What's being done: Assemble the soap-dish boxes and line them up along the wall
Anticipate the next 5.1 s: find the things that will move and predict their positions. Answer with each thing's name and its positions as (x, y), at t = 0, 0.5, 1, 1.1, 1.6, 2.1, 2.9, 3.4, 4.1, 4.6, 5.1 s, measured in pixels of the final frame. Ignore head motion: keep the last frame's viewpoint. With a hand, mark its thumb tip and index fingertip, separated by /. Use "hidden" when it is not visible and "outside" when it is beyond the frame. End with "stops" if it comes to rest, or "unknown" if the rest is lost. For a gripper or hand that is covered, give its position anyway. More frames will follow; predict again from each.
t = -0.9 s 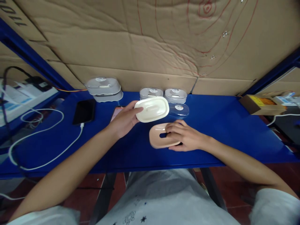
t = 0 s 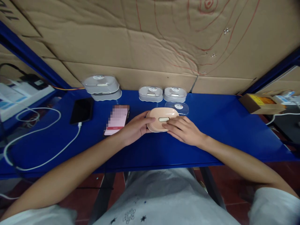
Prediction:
peach soap-dish slotted tray: (163, 119) (152, 113) (162, 121) (162, 121) (162, 121) (161, 121) (178, 114) (193, 108) (195, 97) (171, 95) (171, 95)
cream soap-dish base: (163, 119) (152, 113) hidden hidden hidden hidden hidden hidden hidden hidden hidden
clear soap-dish lid with sticker: (177, 109) (175, 108) (162, 117) (163, 116) (162, 117) (161, 117) (179, 112) (193, 106) (196, 95) (171, 93) (171, 93)
gray soap-dish slotted tray: (151, 95) (151, 95) (151, 95) (151, 95) (151, 95) (151, 95) (151, 95) (151, 95) (155, 109) (164, 125) (164, 124)
clear soap-dish lid with sticker: (151, 92) (151, 92) (151, 92) (151, 92) (151, 92) (151, 92) (151, 92) (151, 92) (156, 106) (165, 121) (165, 121)
left hand: (158, 119)/(160, 114) (143, 105)/(147, 105) (152, 110)/(159, 112) (153, 110)/(160, 112) (155, 113)/(160, 114) (153, 113)/(160, 114) (155, 119)/(155, 109) (156, 120)/(157, 114) (152, 118)/(156, 108) (155, 132)/(163, 114) (145, 110)/(144, 99)
right hand: (170, 133)/(161, 126) (177, 115)/(177, 106) (173, 126)/(168, 112) (172, 128)/(167, 114) (169, 134)/(164, 117) (168, 134)/(163, 117) (183, 125)/(181, 105) (197, 116)/(195, 100) (198, 103)/(201, 93) (184, 110)/(182, 96) (173, 129)/(167, 113)

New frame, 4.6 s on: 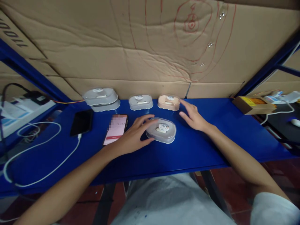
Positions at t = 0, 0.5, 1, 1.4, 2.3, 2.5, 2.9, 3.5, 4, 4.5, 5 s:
gray soap-dish slotted tray: (161, 131) (162, 130) (162, 130) (162, 130) (163, 137) (163, 138) (163, 136) (170, 128) (166, 127) (171, 126) (158, 128)
cream soap-dish base: hidden hidden hidden hidden (162, 137) (162, 138) (164, 149) (146, 138) (142, 126) (148, 128) (154, 130)
clear soap-dish lid with sticker: (162, 128) (162, 127) (162, 127) (162, 127) (166, 118) (163, 119) (162, 117) stops
left hand: (153, 138)/(159, 121) (142, 117)/(141, 107) (143, 114)/(142, 107) (155, 143)/(157, 116) (154, 149)/(160, 128) (156, 149)/(158, 133) (158, 150)/(158, 122) (142, 147)/(148, 125) (142, 115)/(143, 114) (146, 116)/(148, 113) (150, 125)/(151, 114)
right hand: (179, 115)/(177, 102) (170, 135)/(164, 119) (175, 113)/(172, 107) (171, 136)/(164, 118) (171, 128)/(170, 113) (172, 129)/(166, 121) (168, 147)/(164, 139) (173, 135)/(175, 133) (169, 142)/(167, 134) (167, 145)/(164, 132) (164, 142)/(154, 135)

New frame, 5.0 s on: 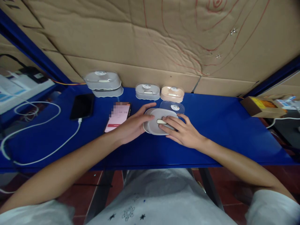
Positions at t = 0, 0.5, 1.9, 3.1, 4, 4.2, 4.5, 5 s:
gray soap-dish slotted tray: (161, 121) (153, 116) (159, 122) (188, 96) (172, 94) stops
cream soap-dish base: (158, 122) (154, 115) hidden hidden hidden hidden hidden hidden
clear soap-dish lid with sticker: (173, 108) (172, 108) (160, 116) (188, 94) (172, 92) stops
gray soap-dish slotted tray: (148, 92) (148, 92) (148, 92) (161, 113) (164, 126) (166, 132) (167, 132) (166, 129)
cream soap-dish base: hidden hidden hidden hidden hidden (166, 132) (167, 132) (165, 141)
clear soap-dish lid with sticker: (148, 89) (148, 89) (148, 89) (162, 109) (164, 122) (168, 117) (168, 112) (171, 110)
left hand: (156, 117)/(157, 105) (146, 106)/(147, 106) (150, 109)/(157, 110) (161, 126)/(167, 120) (160, 142)/(163, 107) (158, 143)/(161, 106) (156, 142)/(166, 115) (161, 142)/(165, 115)
right hand: (167, 136)/(158, 127) (176, 116)/(176, 104) (170, 138)/(169, 112) (193, 105)/(195, 92) (173, 136)/(165, 120) (176, 125)/(169, 114) (177, 120)/(174, 109) (170, 146)/(164, 132)

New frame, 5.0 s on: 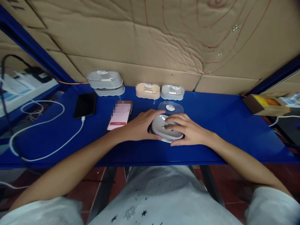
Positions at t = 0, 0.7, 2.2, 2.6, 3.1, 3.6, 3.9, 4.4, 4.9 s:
gray soap-dish slotted tray: (167, 128) (171, 125) (167, 122) (163, 121) (157, 117) (163, 120) stops
cream soap-dish base: (166, 139) (158, 149) (151, 123) (162, 121) (157, 116) hidden hidden hidden hidden
clear soap-dish lid with sticker: (171, 109) (171, 109) (171, 109) (171, 109) (174, 107) (164, 115) (163, 115) (163, 115) (163, 113)
left hand: (162, 140)/(166, 113) (148, 151)/(159, 119) (158, 111)/(163, 113) (155, 111)/(159, 112) (149, 105)/(151, 107) (152, 108)/(158, 110) (151, 105)/(160, 109) (153, 110)/(157, 108) (152, 108)/(158, 106)
right hand: (171, 144)/(166, 130) (175, 135)/(175, 129) (170, 136)/(162, 125) (170, 133)/(162, 119) (176, 116)/(175, 103) (177, 120)/(169, 109) (171, 131)/(167, 114) (170, 136)/(167, 113) (172, 139)/(170, 108)

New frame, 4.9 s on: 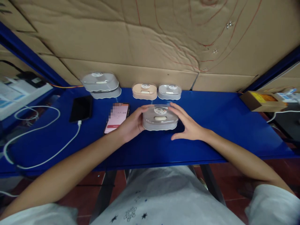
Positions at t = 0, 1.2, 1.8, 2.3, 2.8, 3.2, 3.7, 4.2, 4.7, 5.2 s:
peach soap-dish slotted tray: (145, 92) (151, 106) (159, 121) (164, 128) (159, 130) (161, 128) (167, 121) (177, 126) (163, 121) (161, 119)
cream soap-dish base: hidden hidden hidden hidden (159, 130) (157, 141) (154, 137) (153, 120) (143, 116) (160, 119)
clear soap-dish lid with sticker: (145, 89) (152, 102) (159, 117) (165, 124) (170, 110) stops
gray soap-dish slotted tray: (160, 119) (201, 97) (177, 92) stops
clear soap-dish lid with sticker: (160, 114) (201, 93) (177, 89) stops
left hand: (149, 109)/(155, 107) (152, 114)/(153, 106) (155, 133)/(159, 112) (159, 142)/(163, 111) (153, 144)/(159, 111) (156, 139)/(160, 107) (148, 146)/(152, 117) (146, 123)/(146, 111) (147, 103)/(155, 107) (154, 111)/(161, 109)
right hand: (170, 139)/(167, 108) (200, 104)/(203, 91) (189, 102)/(188, 90) (171, 140)/(163, 117) (174, 119)/(170, 106) (168, 144)/(161, 131) (172, 131)/(169, 125) (175, 133)/(171, 126) (171, 136)/(164, 124) (169, 134)/(160, 123)

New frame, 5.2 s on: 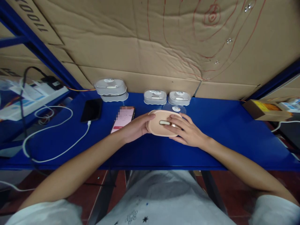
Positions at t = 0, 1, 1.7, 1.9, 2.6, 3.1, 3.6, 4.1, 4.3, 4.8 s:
peach soap-dish slotted tray: (164, 123) (158, 119) (164, 122) (164, 122) (165, 123) (165, 123) (162, 121) (175, 114) (186, 113) (202, 104)
cream soap-dish base: (164, 122) (158, 118) hidden hidden hidden hidden hidden hidden hidden hidden
clear soap-dish lid with sticker: (175, 110) (176, 112) (166, 119) (166, 119) (166, 122) (165, 118) (163, 116) (176, 111) (186, 110) (203, 102)
gray soap-dish slotted tray: (155, 97) (155, 97) (155, 97) (155, 97) (155, 97) (155, 97) (155, 97) (155, 97) (155, 97) (152, 105)
clear soap-dish lid with sticker: (155, 95) (155, 95) (155, 95) (155, 95) (155, 95) (155, 95) (155, 95) (155, 95) (155, 95) (152, 102)
left hand: (158, 115)/(164, 114) (150, 107)/(158, 111) (155, 111)/(166, 115) (156, 112)/(168, 114) (164, 127)/(164, 114) (157, 117)/(162, 113) (153, 110)/(158, 112) (155, 112)/(149, 105) (156, 114)/(153, 99) (152, 114)/(151, 107)
right hand: (171, 138)/(163, 126) (175, 121)/(178, 109) (170, 134)/(168, 116) (170, 135)/(169, 117) (169, 137)/(169, 121) (169, 137)/(171, 114) (171, 135)/(171, 115) (183, 124)/(180, 110) (194, 120)/(190, 109) (208, 109)/(208, 101)

